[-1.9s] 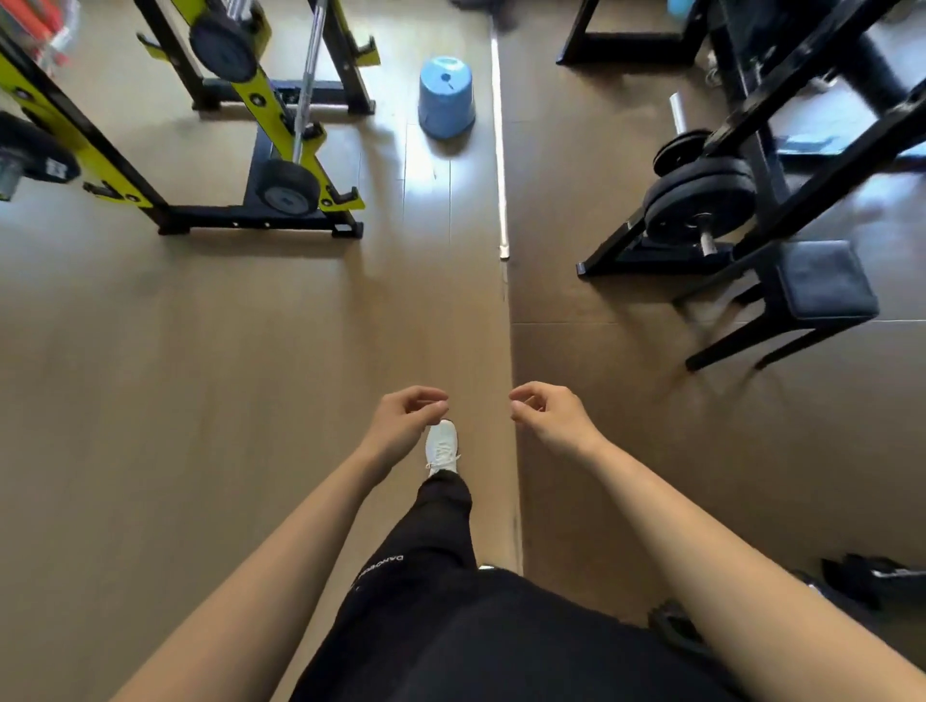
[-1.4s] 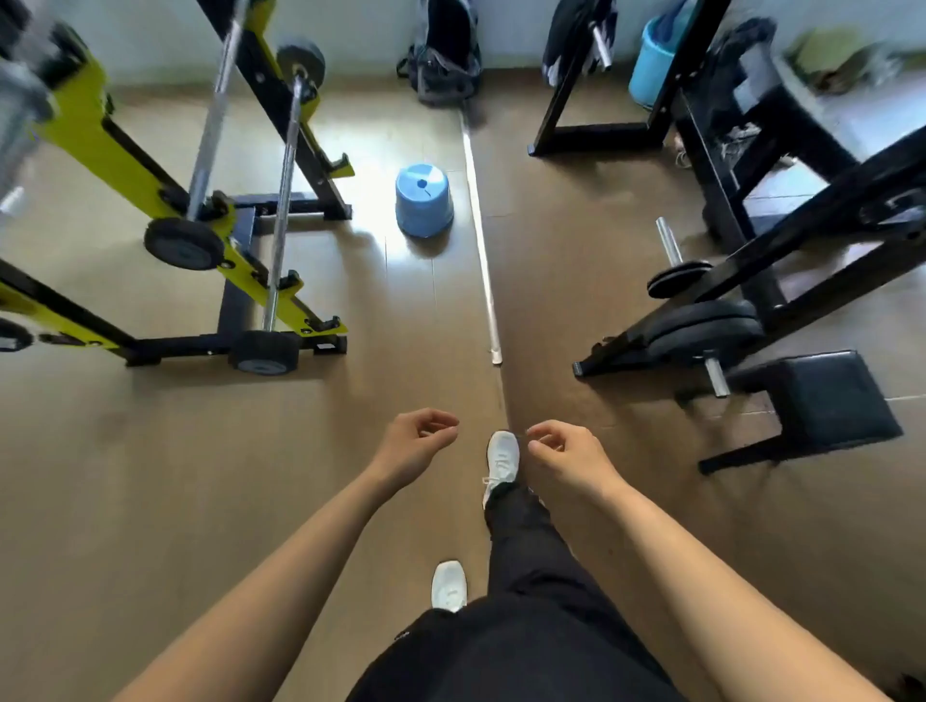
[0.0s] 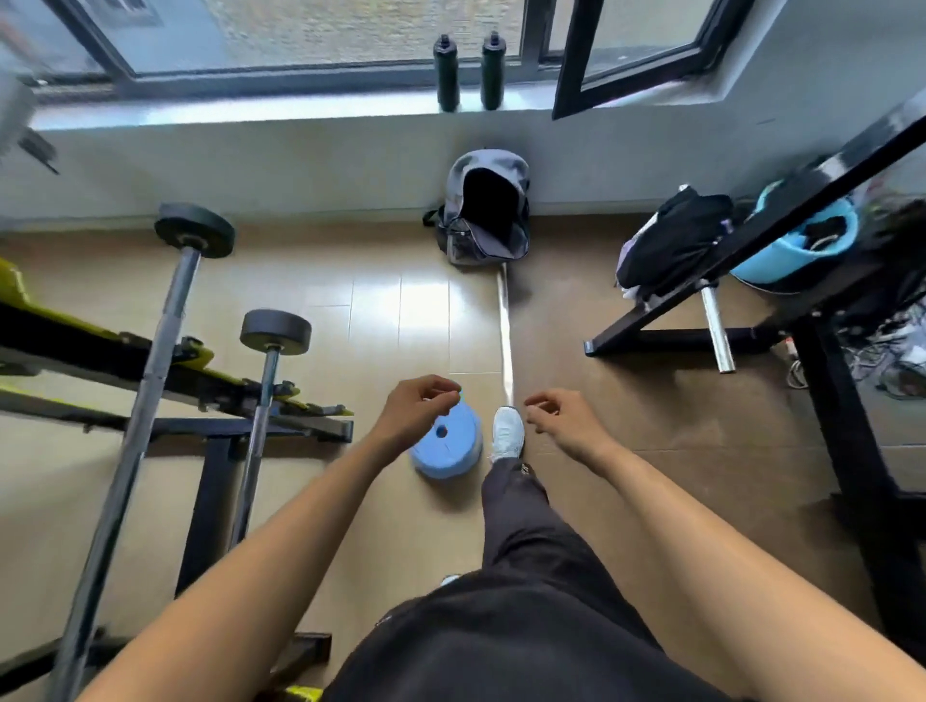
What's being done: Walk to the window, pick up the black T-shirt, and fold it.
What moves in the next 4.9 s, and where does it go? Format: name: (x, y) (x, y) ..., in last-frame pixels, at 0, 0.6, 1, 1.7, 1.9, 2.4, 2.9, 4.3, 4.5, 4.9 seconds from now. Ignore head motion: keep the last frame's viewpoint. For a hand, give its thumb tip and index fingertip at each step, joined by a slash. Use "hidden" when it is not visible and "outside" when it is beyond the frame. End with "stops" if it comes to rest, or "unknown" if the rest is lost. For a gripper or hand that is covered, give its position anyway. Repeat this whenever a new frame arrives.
black T-shirt with eagle print: (674, 243) (674, 243) (674, 243) (674, 243) (674, 243) (674, 243) (689, 240) (680, 197) (682, 190) (629, 158)
left hand: (451, 400)/(456, 395) (444, 224)/(450, 224) (438, 152)/(444, 155) (495, 176)/(497, 177) (514, 203)/(517, 205) (594, 220)/(594, 225) (655, 242)/(648, 236) (666, 189)/(694, 137) (673, 154)/(680, 150) (624, 120)/(625, 119)
right hand: (531, 415)/(526, 410) (518, 213)/(512, 214) (505, 162)/(500, 165) (517, 192)/(512, 189) (532, 214)/(529, 214) (604, 209)/(610, 204) (664, 241)/(685, 244) (688, 171)/(692, 149) (685, 176)/(700, 155) (662, 209)/(669, 202)

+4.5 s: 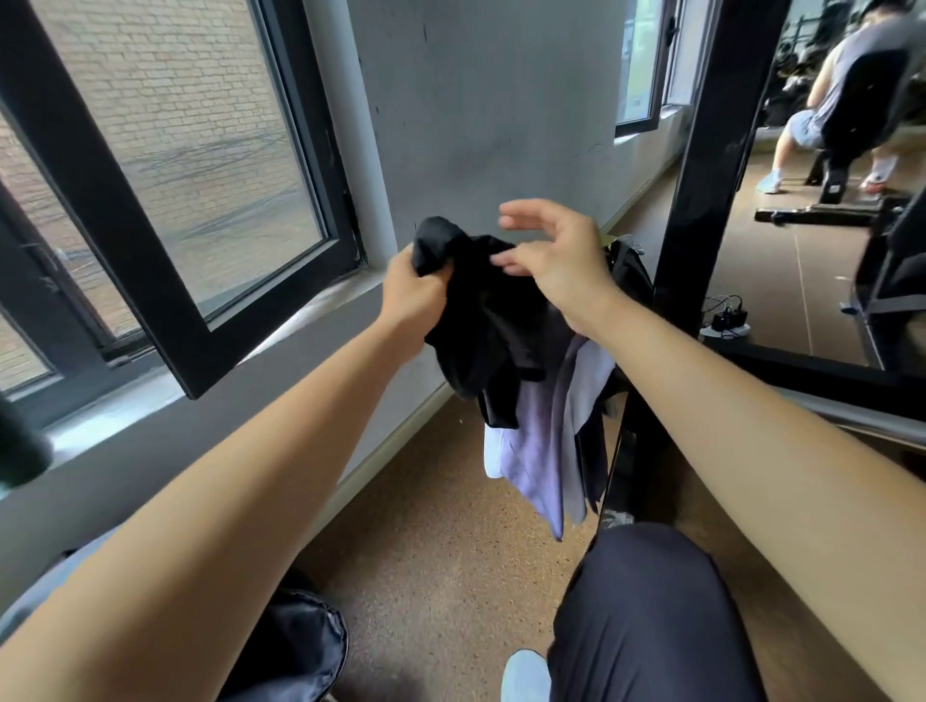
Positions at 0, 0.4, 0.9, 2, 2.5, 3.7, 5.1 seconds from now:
black T-shirt with eagle print: (492, 318) (381, 335) (286, 531) (206, 603) (178, 638) (220, 595) (318, 531)
left hand: (449, 266)/(453, 254) (321, 265)/(321, 256) (192, 503)/(262, 466) outside/(2, 566) outside (34, 514)/(41, 515) (201, 546)/(190, 561)
right hand: (508, 263)/(498, 219) (510, 348)/(505, 335) (305, 471)/(296, 472) (104, 579)/(133, 543) (161, 474)/(158, 484) (241, 463)/(244, 459) (340, 321)/(356, 337)

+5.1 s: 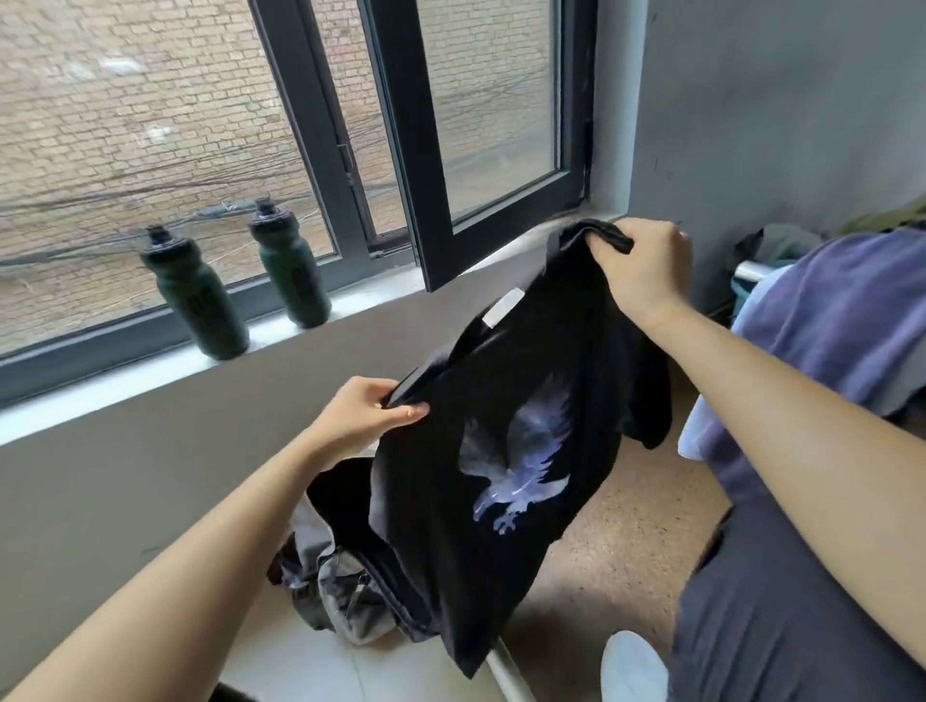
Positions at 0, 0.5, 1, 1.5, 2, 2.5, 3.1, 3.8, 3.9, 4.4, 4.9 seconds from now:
black T-shirt with eagle print: (514, 434) (455, 463) (397, 478) (376, 504) (385, 519) (394, 527) (397, 511) (421, 500) (422, 497) (411, 494) (417, 502)
left hand: (430, 405)/(418, 415) (330, 385)/(286, 401) (211, 375)/(214, 408) (177, 486)/(189, 468) (194, 447)/(165, 466) (166, 473)/(150, 501) (115, 427)/(155, 453) (281, 495)/(268, 451) (281, 489)/(278, 472) (219, 448)/(224, 460) (256, 441)/(267, 429)
right hand: (596, 227)/(603, 250) (536, 269)/(558, 298) (469, 294)/(511, 317) (489, 317)/(510, 327) (472, 333)/(511, 355) (518, 343)/(520, 340) (510, 331)/(482, 344) (477, 346)/(450, 325) (475, 351)/(451, 327) (495, 328)/(484, 327) (496, 341)/(471, 325)

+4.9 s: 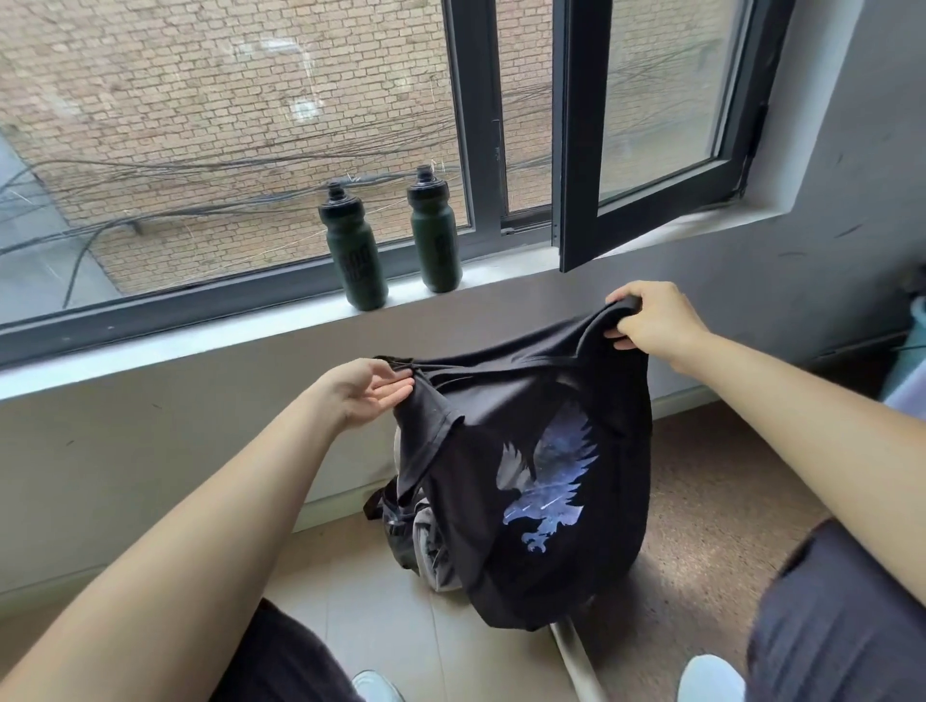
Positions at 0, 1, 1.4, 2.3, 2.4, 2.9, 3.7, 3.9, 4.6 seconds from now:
black T-shirt with eagle print: (528, 470) (533, 463) (538, 442) (578, 461) (579, 464) (565, 453) (557, 424) (559, 416) (653, 364)
left hand: (391, 385)/(399, 377) (399, 355)/(397, 356) (405, 300)/(411, 297) (492, 280)/(482, 284) (523, 288)/(512, 291) (480, 284)/(502, 273) (484, 275)/(482, 269) (489, 279)/(467, 276) (603, 396)/(579, 387)
right hand: (633, 329)/(609, 308) (635, 311)/(633, 318) (636, 264)/(644, 279) (604, 252)/(625, 299) (572, 265)/(592, 313) (555, 311)/(543, 318) (579, 298)/(558, 290) (581, 280)/(572, 219) (734, 156)/(750, 103)

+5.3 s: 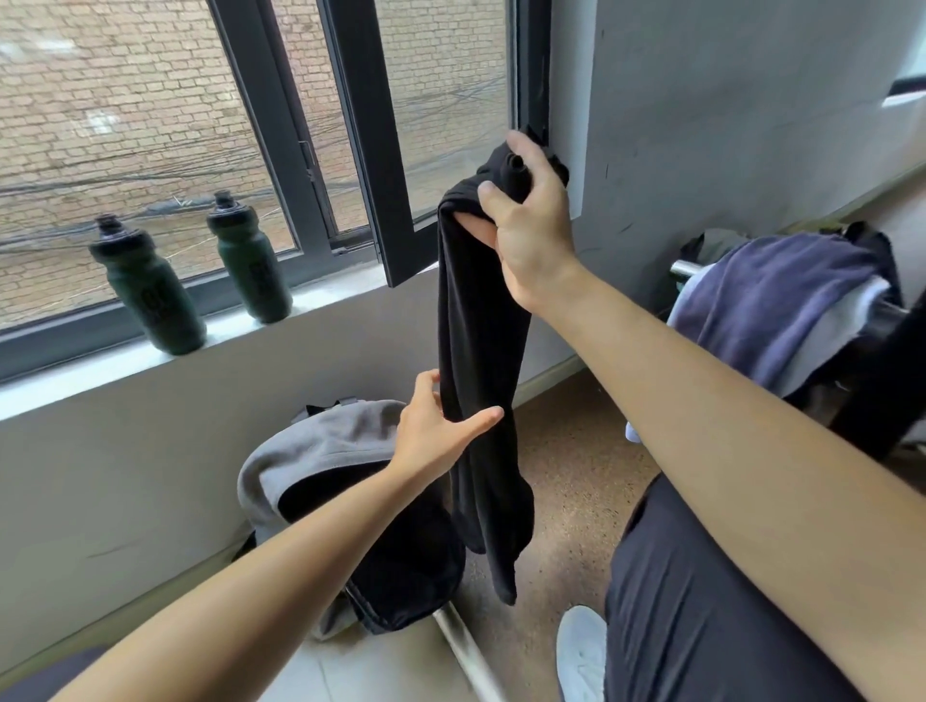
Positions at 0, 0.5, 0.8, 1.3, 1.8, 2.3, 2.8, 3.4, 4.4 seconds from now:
black T-shirt with eagle print: (485, 362) (448, 376) (416, 403) (385, 429) (338, 430) (340, 412) (339, 386) (301, 387) (308, 425)
left hand: (497, 409)/(455, 379) (409, 356)/(419, 374) (387, 352)/(405, 368) (309, 300)/(339, 315) (255, 291)/(297, 292) (215, 299)/(229, 308) (255, 334)/(234, 281) (202, 330)/(174, 305) (214, 349)/(230, 342)
right hand: (480, 193)/(502, 142) (521, 242)/(556, 200) (524, 276)/(536, 244) (445, 400)/(445, 393) (374, 388)/(355, 350) (413, 296)/(390, 298) (410, 270)/(378, 273) (361, 276)/(347, 275) (343, 355)/(355, 380)

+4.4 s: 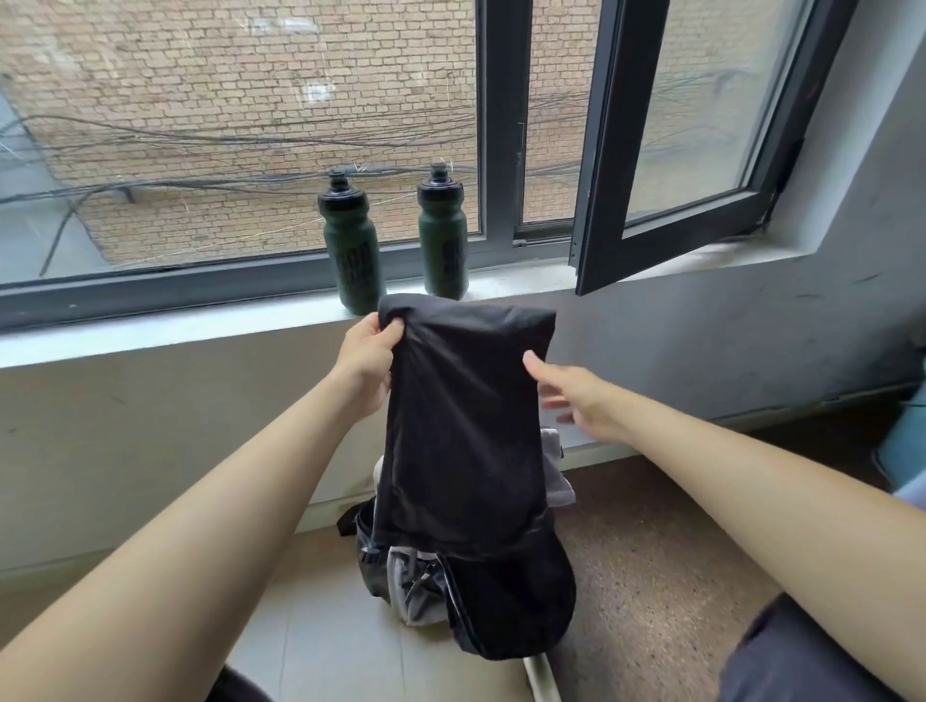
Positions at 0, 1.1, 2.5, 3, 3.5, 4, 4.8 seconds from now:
black T-shirt with eagle print: (466, 423) (516, 384) (548, 401) (533, 416) (530, 415) (525, 408) (538, 378)
left hand: (400, 322)/(415, 317) (391, 293)/(417, 302) (483, 377)/(467, 381) (476, 334)/(485, 356) (508, 368)/(474, 345) (520, 337)/(543, 359) (545, 407)/(527, 365)
right hand: (521, 359)/(521, 388) (551, 306)/(531, 306) (582, 369)/(592, 358) (566, 372)/(579, 367) (545, 363)/(571, 365) (528, 334)/(534, 357) (563, 345)/(539, 353)

